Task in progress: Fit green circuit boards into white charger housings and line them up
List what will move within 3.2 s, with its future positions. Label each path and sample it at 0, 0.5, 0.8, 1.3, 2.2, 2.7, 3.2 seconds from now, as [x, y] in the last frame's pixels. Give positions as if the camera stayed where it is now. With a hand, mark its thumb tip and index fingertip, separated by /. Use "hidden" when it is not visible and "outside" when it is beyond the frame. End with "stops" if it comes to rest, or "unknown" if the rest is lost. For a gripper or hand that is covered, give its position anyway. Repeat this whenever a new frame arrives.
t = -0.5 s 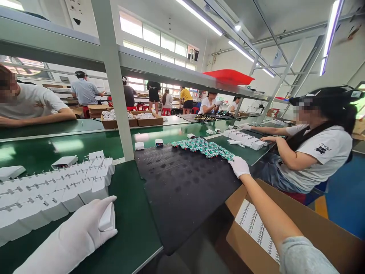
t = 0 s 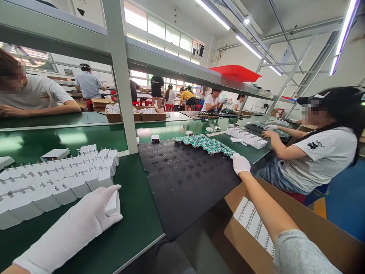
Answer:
white charger housing: hidden [113, 201] [112, 204] [147, 225] [142, 244] [139, 263] [148, 272]
green circuit board with gray paste: [233, 156] [211, 167] [189, 182] [170, 223] [147, 241] [144, 259] [156, 265]
right hand: [229, 158]/[231, 156] [211, 163]/[209, 167] [187, 178]/[188, 187] [163, 207]/[175, 228] [146, 250]/[142, 210] [155, 256]/[144, 226] [152, 257]/[145, 263]

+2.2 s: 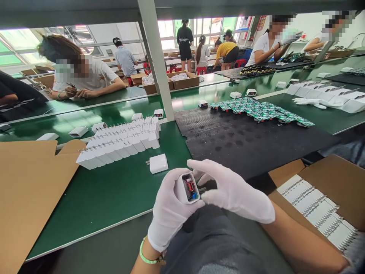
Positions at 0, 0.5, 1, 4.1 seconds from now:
white charger housing: [187, 189] [187, 200] [195, 208] hidden
green circuit board with gray paste: [191, 188] [191, 199] [201, 206] hidden
left hand: [202, 195]/[187, 173] [204, 209]/[190, 180] [208, 211]/[203, 188] unknown
right hand: [191, 193]/[185, 165] [199, 199]/[189, 176] [200, 200]/[193, 202] [263, 136]/[255, 127]

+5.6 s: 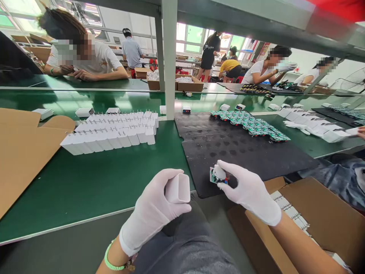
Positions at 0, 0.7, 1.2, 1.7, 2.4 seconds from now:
white charger housing: [178, 189] [181, 209] [182, 217] [190, 207] [177, 215]
green circuit board with gray paste: [218, 175] [199, 214] [191, 216] [197, 216] [207, 217]
left hand: [182, 203]/[179, 175] [198, 221]/[190, 190] [196, 231]/[192, 195] [181, 201]/[189, 211] [196, 241]/[188, 192]
right hand: [225, 180]/[217, 165] [197, 220]/[190, 211] [195, 221]/[177, 183] [199, 188]/[178, 183] [207, 252]/[205, 188]

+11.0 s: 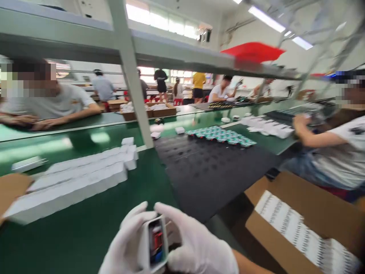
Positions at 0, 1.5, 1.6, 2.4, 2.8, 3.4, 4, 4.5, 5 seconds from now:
white charger housing: [154, 244] [168, 240] [171, 237] [157, 257] [153, 266] [160, 268] [172, 249] [166, 259] [164, 270]
green circuit board with gray paste: [156, 242] hidden hidden [180, 246] [181, 254] [174, 260] [179, 250] [183, 243] [188, 256]
left hand: [166, 242]/[153, 213] [161, 242]/[166, 245] [166, 233]/[170, 244] outside/[164, 228] outside/[161, 236] outside/[164, 238] [181, 247]/[183, 227] outside/[166, 226] outside/[166, 236]
right hand: outside/[151, 209] [167, 221]/[151, 220] [175, 220]/[159, 212] [183, 272]/[177, 214] outside/[176, 223] outside/[164, 220] [177, 251]/[163, 212] [181, 268]/[180, 224] outside/[192, 233]

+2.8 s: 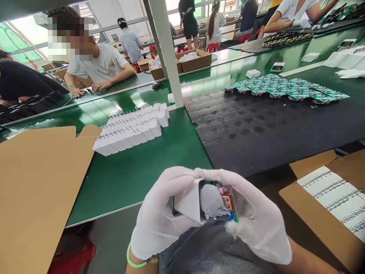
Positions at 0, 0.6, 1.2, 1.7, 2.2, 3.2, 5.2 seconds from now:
white charger housing: [188, 200] [194, 203] [205, 193] [198, 198] [196, 204] [201, 207] hidden
green circuit board with gray paste: [217, 202] [207, 202] [212, 196] [216, 192] [224, 205] [211, 207] hidden
left hand: [207, 219]/[195, 181] [212, 227]/[198, 184] [215, 194]/[218, 179] [209, 210]/[199, 174] [205, 210]/[198, 182] [209, 218]/[197, 184] [167, 94]/[164, 91]
right hand: [225, 227]/[212, 174] [198, 227]/[198, 169] [210, 196]/[195, 163] [214, 209]/[214, 175] [228, 233]/[232, 187] [237, 245]/[207, 168] unknown

